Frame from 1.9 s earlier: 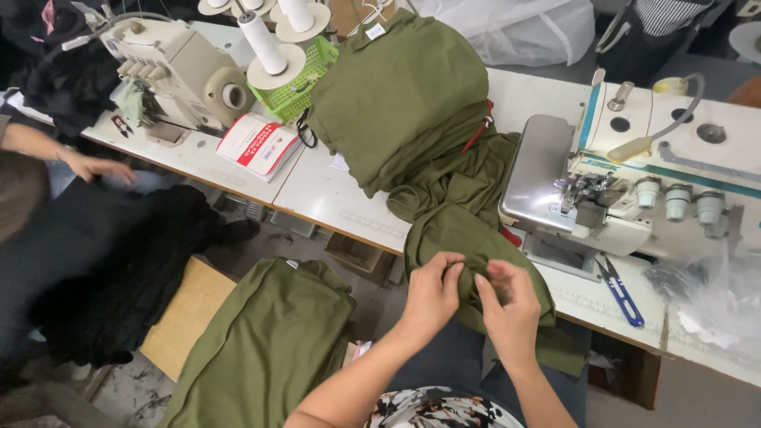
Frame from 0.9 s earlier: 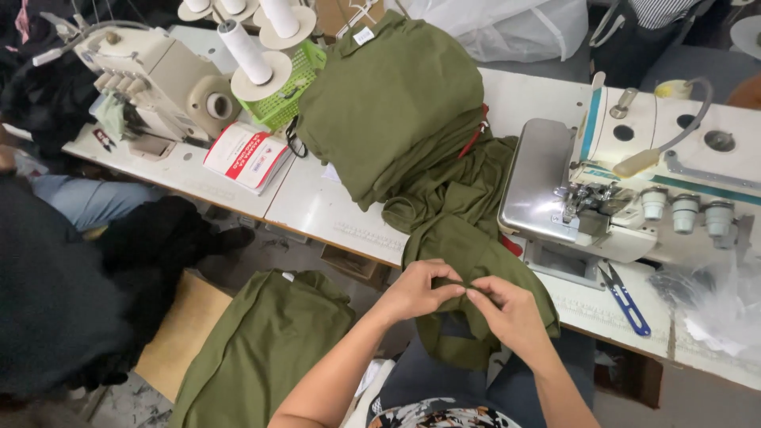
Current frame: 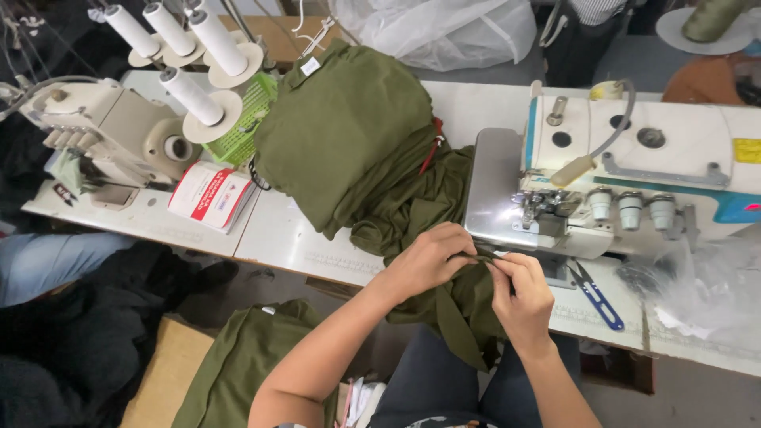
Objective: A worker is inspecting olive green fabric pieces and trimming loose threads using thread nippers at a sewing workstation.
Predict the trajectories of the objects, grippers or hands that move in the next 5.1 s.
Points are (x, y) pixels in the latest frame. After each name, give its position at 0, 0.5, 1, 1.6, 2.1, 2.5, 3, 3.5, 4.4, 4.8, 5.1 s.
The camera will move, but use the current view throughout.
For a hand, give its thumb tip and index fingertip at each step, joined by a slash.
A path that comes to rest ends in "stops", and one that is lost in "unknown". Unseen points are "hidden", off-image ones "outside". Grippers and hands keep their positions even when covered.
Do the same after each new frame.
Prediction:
olive green garment: (434, 250) (448, 231) (448, 225) (440, 239) (436, 245) (458, 260) (474, 254) (475, 246) (457, 236) stops
left hand: (471, 258)/(473, 256) (508, 245)/(511, 239) (516, 239)/(518, 233) (511, 265)/(507, 266) (443, 274)/(446, 271) (511, 226)/(510, 219) (528, 194)/(522, 176) (492, 262)/(468, 236) (516, 248)/(529, 242) (509, 246)/(530, 236) (508, 240)/(525, 236)
right hand: (492, 260)/(495, 262) (532, 253)/(531, 256) (535, 246)/(537, 250) (530, 267)/(534, 281) (494, 285)/(493, 287) (521, 273)/(521, 281) (534, 235)/(539, 247) (521, 253)/(521, 253) (514, 259)/(507, 252) (523, 252)/(540, 277) (526, 249)/(546, 278)

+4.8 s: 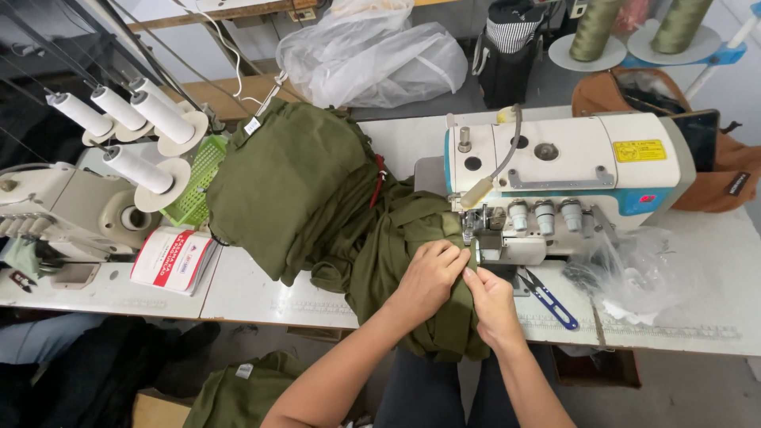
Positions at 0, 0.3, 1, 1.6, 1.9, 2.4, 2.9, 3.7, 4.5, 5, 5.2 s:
olive green garment: (402, 264) (400, 264) (409, 270) (410, 274) (408, 278) (409, 272) (409, 263) (407, 274) (398, 275) (404, 281) (410, 271)
left hand: (449, 267)/(465, 255) (447, 262)/(461, 256) (438, 312)/(426, 324) (449, 322)/(438, 309) (436, 271)/(440, 257) (435, 231)/(436, 221) (426, 328)/(432, 328) (361, 368)/(378, 357) (408, 371)/(408, 364) (380, 312)/(376, 294) (389, 310)/(387, 314)
right hand: (466, 271)/(484, 293) (468, 267)/(488, 292) (471, 317)/(482, 317) (474, 325)/(474, 340) (464, 330)/(472, 340) (465, 297)/(470, 296) (458, 356)/(455, 344) (476, 331)/(489, 308) (417, 366)/(417, 370) (479, 312)/(479, 303) (441, 317)/(441, 313)

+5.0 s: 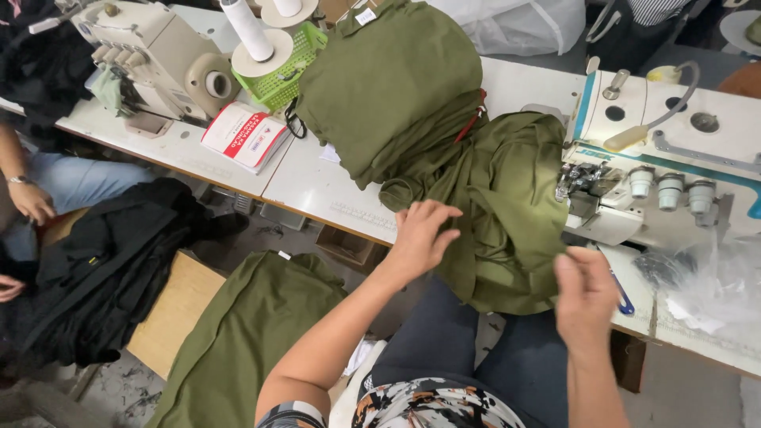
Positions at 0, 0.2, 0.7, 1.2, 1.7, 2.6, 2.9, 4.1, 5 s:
olive green garment: (493, 212) (491, 207) (496, 210) (498, 208) (495, 204) (510, 186) (509, 174) (515, 165) (509, 182)
left hand: (456, 234)/(458, 217) (456, 239)/(453, 242) (455, 242)/(459, 244) (478, 261)/(476, 260) (531, 253)/(527, 254) (555, 202)/(558, 207) (559, 197)/(562, 199) (560, 195)/(572, 194) (558, 232)/(553, 236)
right hand: (564, 260)/(566, 252) (510, 259)/(509, 256) (544, 254)/(546, 251) (564, 235)/(559, 228) (543, 248)/(536, 244) (567, 209)/(566, 215) (578, 206)/(578, 211) (582, 204)/(583, 209) (557, 250)/(564, 233)

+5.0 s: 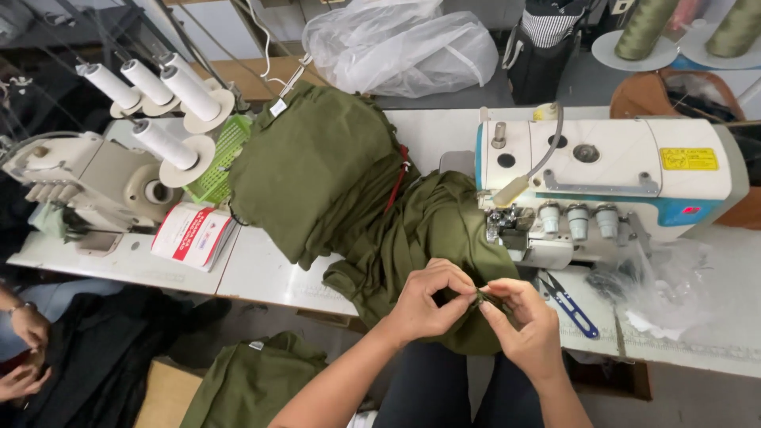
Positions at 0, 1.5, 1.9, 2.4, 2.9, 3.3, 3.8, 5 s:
olive green garment: (422, 250) (367, 189) (322, 215) (300, 241) (299, 247) (313, 256) (414, 269) (406, 219)
left hand: (475, 293)/(470, 300) (188, 54)/(191, 57) (158, 104)/(168, 101) (123, 156)/(132, 154) (111, 172)/(121, 168) (127, 190)/(138, 180) (443, 250)/(446, 249) (344, 153)/(351, 152)
right hand: (485, 306)/(488, 287) (376, 273)/(396, 223) (443, 254)/(436, 259) (422, 240)/(425, 237) (420, 233)/(424, 234) (421, 258)/(420, 257) (462, 356)/(455, 357) (492, 248)/(488, 246)

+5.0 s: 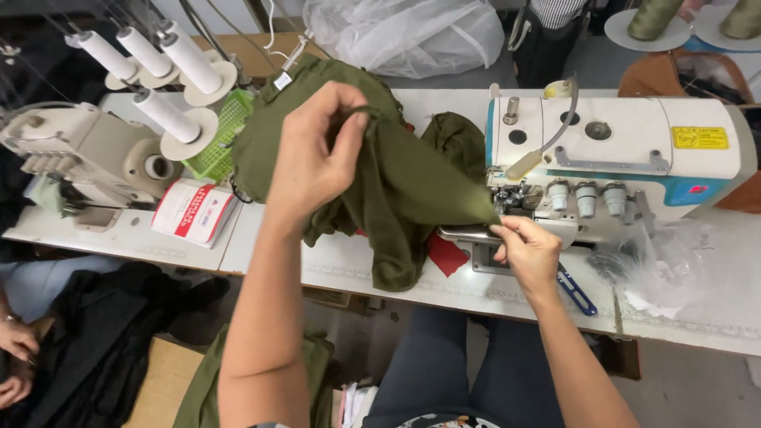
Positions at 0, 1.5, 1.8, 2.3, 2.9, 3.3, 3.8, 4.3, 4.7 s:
olive green garment: (416, 190) (437, 239) (435, 234) (435, 222) (428, 206) (432, 204) (436, 200) (430, 199) (434, 210)
left hand: (360, 117)/(367, 115) (438, 380)/(445, 382) (442, 350)/(451, 356) (462, 303)/(465, 309) (490, 245)/(489, 241) (496, 224)/(493, 224) (495, 220)/(491, 221) (496, 247)/(490, 225) (496, 237)/(501, 228)
right hand: (498, 223)/(494, 221) (494, 251)/(495, 242) (492, 250)/(493, 241) (494, 253)/(496, 241) (476, 259)/(472, 246) (503, 252)/(496, 239) (513, 242)/(508, 226) (511, 236)/(504, 225) (524, 255)/(525, 230)

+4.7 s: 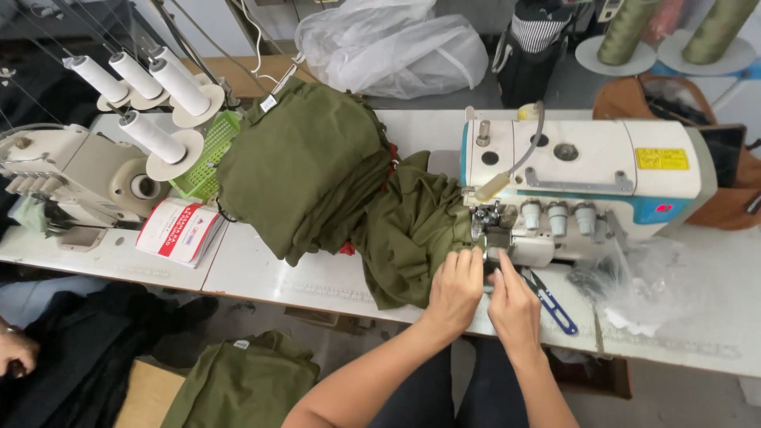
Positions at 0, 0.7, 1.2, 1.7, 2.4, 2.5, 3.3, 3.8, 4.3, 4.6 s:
olive green garment: (410, 232) (408, 225) (407, 225) (399, 219) (415, 263) (413, 269) (411, 270) (409, 274) (303, 178) (290, 199)
left hand: (470, 259)/(475, 250) (469, 240)/(470, 234) (466, 246)/(472, 233) (466, 254)/(465, 243) (377, 301)/(369, 297) (374, 304)/(356, 267) (305, 278)/(313, 275) (312, 242)/(309, 250) (20, 32)/outside outside/(64, 19)
right hand: (500, 276)/(500, 252) (491, 287)/(482, 291) (488, 285)/(481, 288) (480, 292)/(478, 286) (437, 287)/(433, 279) (444, 290)/(443, 277) (493, 302)/(494, 304) (482, 317)/(480, 321) (351, 287)/(367, 245) (367, 293)/(369, 275)

